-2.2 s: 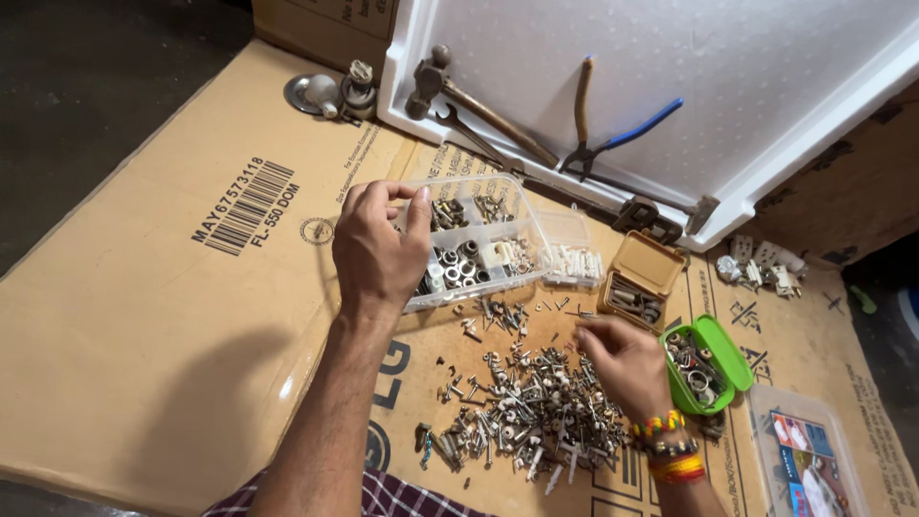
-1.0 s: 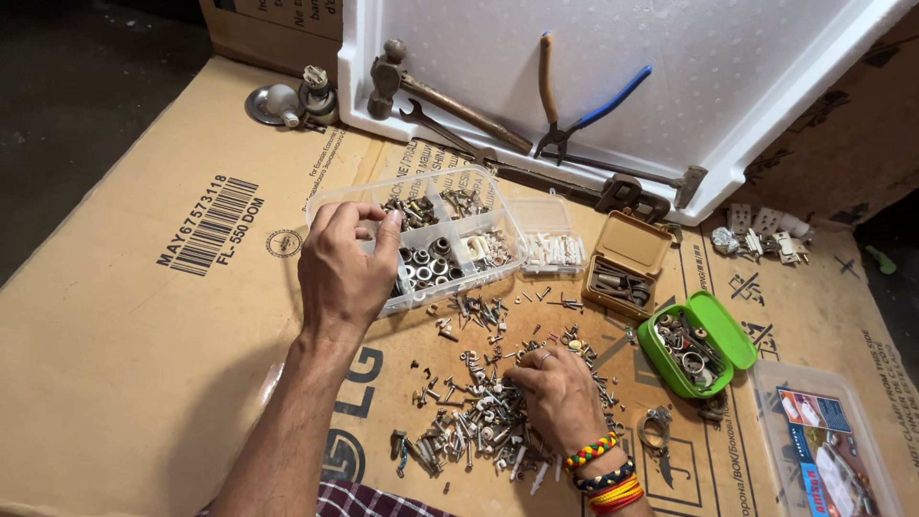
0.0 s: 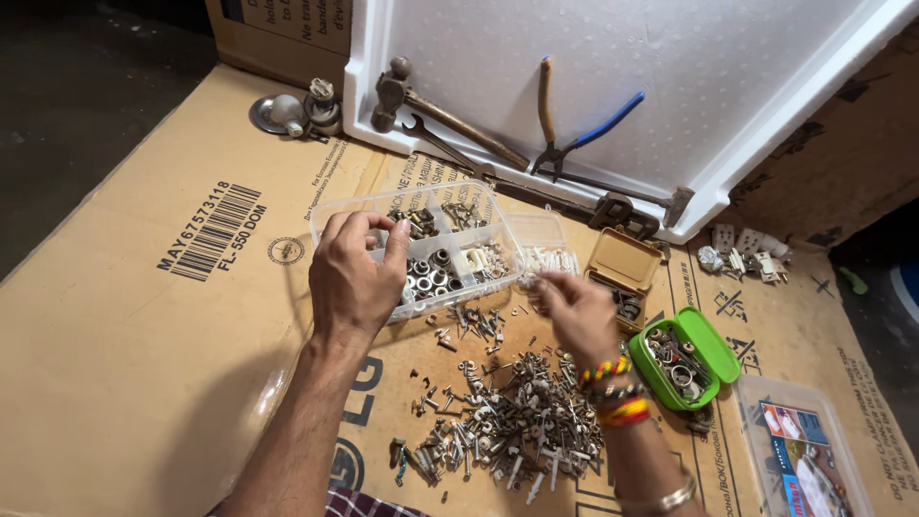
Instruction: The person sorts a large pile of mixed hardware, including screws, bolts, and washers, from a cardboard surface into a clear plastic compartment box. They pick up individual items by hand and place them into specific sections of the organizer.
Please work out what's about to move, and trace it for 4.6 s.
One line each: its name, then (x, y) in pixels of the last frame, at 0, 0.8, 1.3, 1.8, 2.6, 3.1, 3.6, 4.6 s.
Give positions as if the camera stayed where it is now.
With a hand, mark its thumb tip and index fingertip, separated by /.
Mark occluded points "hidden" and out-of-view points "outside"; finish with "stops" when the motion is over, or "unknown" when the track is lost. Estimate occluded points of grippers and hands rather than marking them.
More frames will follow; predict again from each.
clear plastic compartment box: (416, 251) (420, 254) (424, 255) (424, 258) (398, 258) (401, 254) (417, 255) (425, 255)
small brass fastener: hidden hidden (547, 387) (545, 382) (478, 378) hidden hidden hidden
left hand: (405, 225)/(390, 229) (404, 232)/(390, 234) (400, 225)/(386, 229) (342, 198)/(345, 211) (302, 188)/(321, 202) (317, 187)/(328, 197) (343, 196)/(346, 204) (354, 201)/(355, 213)
right hand: (545, 286)/(538, 276) (568, 423)/(570, 417) (567, 391)/(559, 382) (553, 379)/(547, 373) (485, 378)/(478, 372) (505, 218)/(506, 209) (598, 380)/(596, 369) (519, 371)/(522, 363)

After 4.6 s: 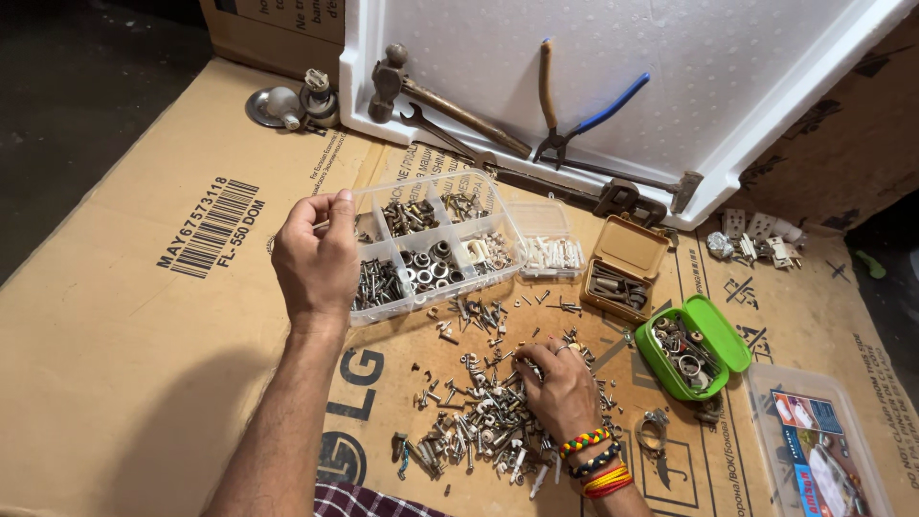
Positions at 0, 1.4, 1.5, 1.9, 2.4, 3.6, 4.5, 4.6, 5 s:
clear plastic compartment box: (416, 248) (399, 247) (399, 248) (395, 247) (402, 248) (420, 245) (422, 246) (417, 244) (408, 242)
small metal washer: hidden (491, 315) (476, 284) hidden hidden hidden hidden hidden hidden
left hand: (342, 194)/(344, 206) (337, 187)/(343, 199) (339, 185)/(344, 198) (337, 183)/(342, 195) (347, 193)/(354, 207) (365, 207)/(360, 216) (364, 204)/(357, 216) (360, 202)/(355, 213) (357, 196)/(356, 208)
right hand: (517, 365)/(520, 356) (494, 323)/(494, 317) (481, 289)/(482, 282) (432, 257)/(428, 248) (571, 395)/(573, 386) (678, 405)/(678, 396) (575, 395)/(572, 387) (584, 391)/(581, 380) (587, 376)/(580, 366)

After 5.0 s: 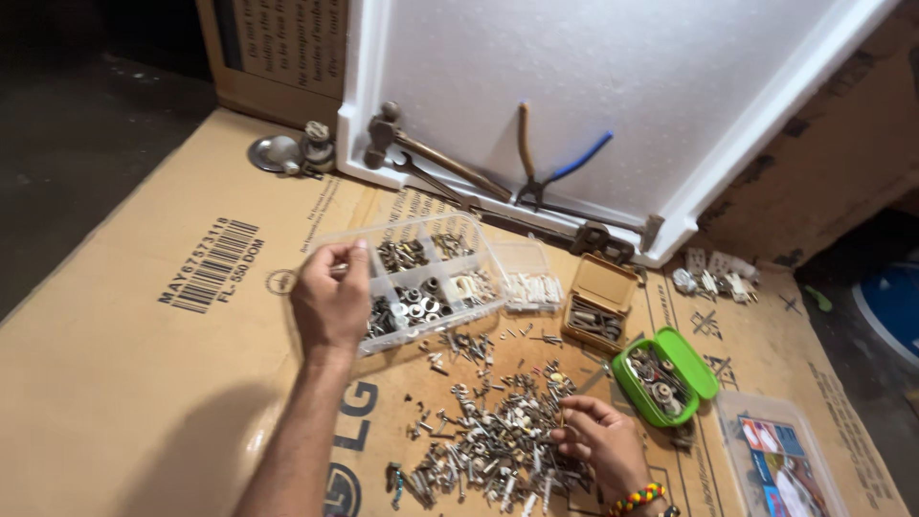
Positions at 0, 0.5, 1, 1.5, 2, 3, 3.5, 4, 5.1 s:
small metal bolt: (561, 411) (479, 236) hidden hidden hidden hidden hidden hidden hidden
left hand: (358, 241)/(356, 252) (355, 237)/(356, 249) (370, 243)/(366, 256) (384, 252)/(375, 262) (367, 245)/(362, 256) (353, 235)/(351, 244) (327, 225)/(334, 235) (326, 226)/(334, 237) (361, 240)/(362, 251)
right hand: (571, 410)/(564, 401) (477, 237)/(480, 231) (585, 400)/(584, 393) (590, 391)/(590, 383) (563, 400)/(567, 396) (581, 407)/(580, 403) (557, 398)/(559, 390) (425, 282)/(429, 275) (497, 409)/(498, 404)

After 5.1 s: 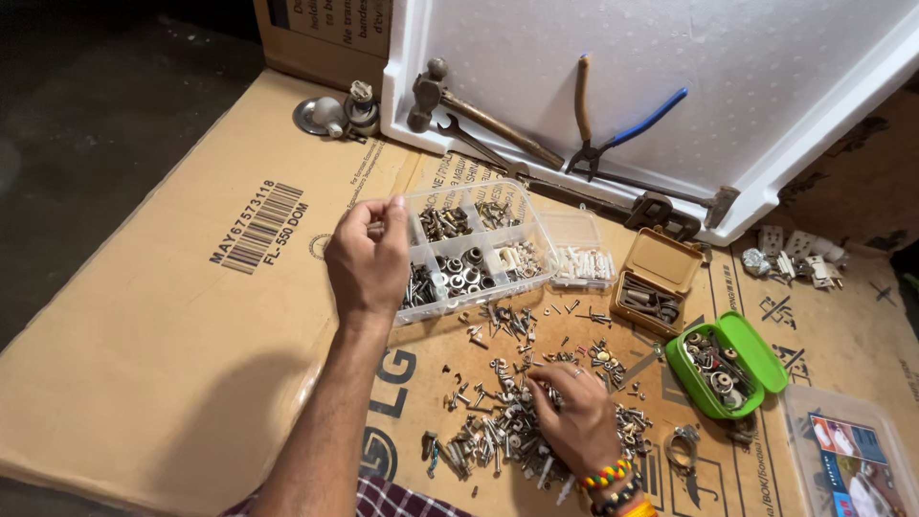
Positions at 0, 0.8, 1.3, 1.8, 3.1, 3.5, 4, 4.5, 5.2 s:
clear plastic compartment box: (445, 253) (427, 253) (424, 249) (437, 253) (448, 246) (449, 246) (447, 249) (450, 244) (443, 242)
small round metal fitting: hidden hidden hidden hidden (588, 351) (603, 355) (705, 366) hidden hidden
left hand: (394, 199)/(396, 211) (354, 185)/(362, 199) (361, 186)/(372, 200) (392, 196)/(392, 210) (402, 212)/(396, 220) (408, 214)/(400, 223) (404, 212)/(398, 218) (414, 212)/(406, 220) (413, 211)/(406, 222)
right hand: (530, 383)/(531, 378) (506, 329)/(505, 331) (550, 237)/(551, 239) (646, 412)/(652, 406) (594, 375)/(589, 354) (612, 368)/(611, 356) (710, 369)/(718, 360) (686, 365)/(687, 354) (602, 366)/(601, 363)

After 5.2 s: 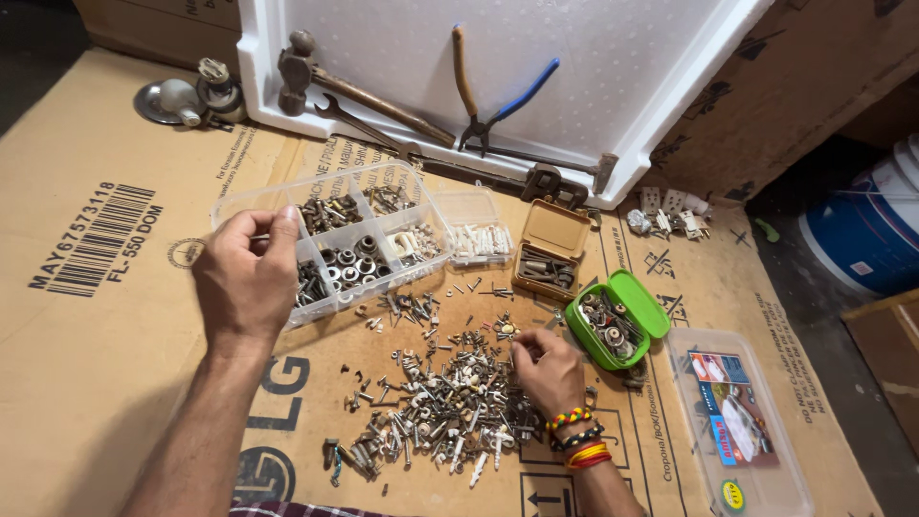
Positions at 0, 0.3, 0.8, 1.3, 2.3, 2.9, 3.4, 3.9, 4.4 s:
left hand: (288, 211)/(284, 224) (291, 212)/(285, 222) (293, 210)/(288, 222) (293, 210)/(287, 223) (287, 207)/(265, 207) (310, 217)/(293, 221) (303, 212)/(287, 218) (282, 203)/(267, 210) (280, 199)/(268, 208)
right hand: (517, 343)/(516, 340) (591, 324)/(590, 313) (575, 324)/(578, 316) (543, 356)/(546, 350) (448, 198)/(448, 190) (519, 330)/(518, 321) (468, 291)/(474, 283) (475, 297)/(477, 290) (458, 244)/(460, 239)

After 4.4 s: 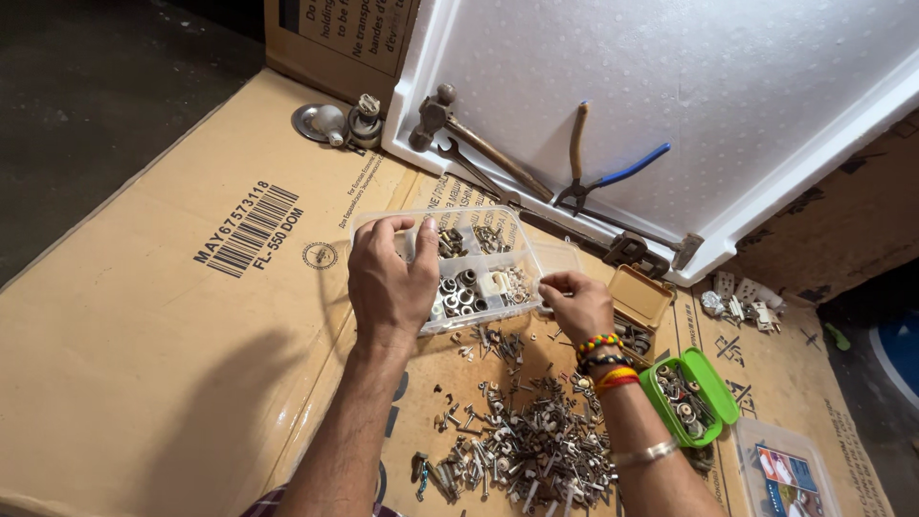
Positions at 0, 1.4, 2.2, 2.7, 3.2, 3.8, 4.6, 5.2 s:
left hand: (428, 222)/(409, 228) (426, 223)/(411, 231) (432, 222)/(415, 228) (432, 220)/(416, 226) (419, 212)/(406, 219) (411, 205)/(400, 215) stops
right hand: (543, 288)/(543, 284) (562, 302)/(553, 296) (575, 322)/(575, 321) (549, 329)/(555, 337) (481, 322)/(483, 328) (532, 276)/(537, 276) (522, 289)/(530, 293) (526, 274)/(535, 280)

